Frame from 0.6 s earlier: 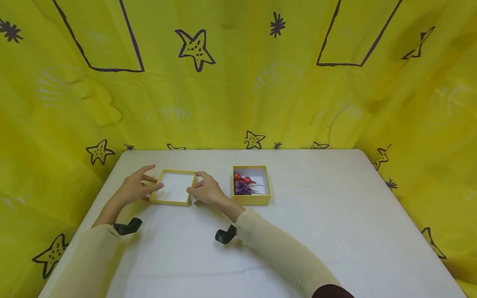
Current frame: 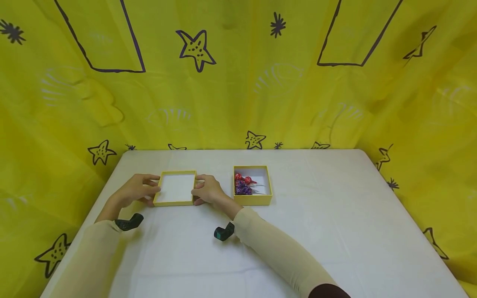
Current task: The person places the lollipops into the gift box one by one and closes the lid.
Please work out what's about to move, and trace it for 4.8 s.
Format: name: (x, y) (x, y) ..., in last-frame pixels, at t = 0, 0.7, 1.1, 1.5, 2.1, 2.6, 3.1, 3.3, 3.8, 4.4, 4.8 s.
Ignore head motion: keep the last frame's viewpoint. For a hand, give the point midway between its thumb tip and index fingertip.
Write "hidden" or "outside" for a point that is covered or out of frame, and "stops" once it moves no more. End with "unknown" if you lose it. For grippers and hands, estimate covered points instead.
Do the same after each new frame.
yellow square box lid: (176, 188) (179, 174) (195, 157) (206, 151) (217, 148) (219, 149) (222, 149) (226, 152) (238, 160) (251, 170) (253, 175)
left hand: (163, 185) (165, 170) (177, 155) (189, 152) (200, 151) (204, 154) (206, 156) (209, 161) (222, 170) (235, 178) (238, 182)
right hand: (196, 185) (202, 172) (219, 155) (232, 149) (240, 146) (243, 149) (246, 149) (249, 154) (261, 164) (273, 176) (275, 181)

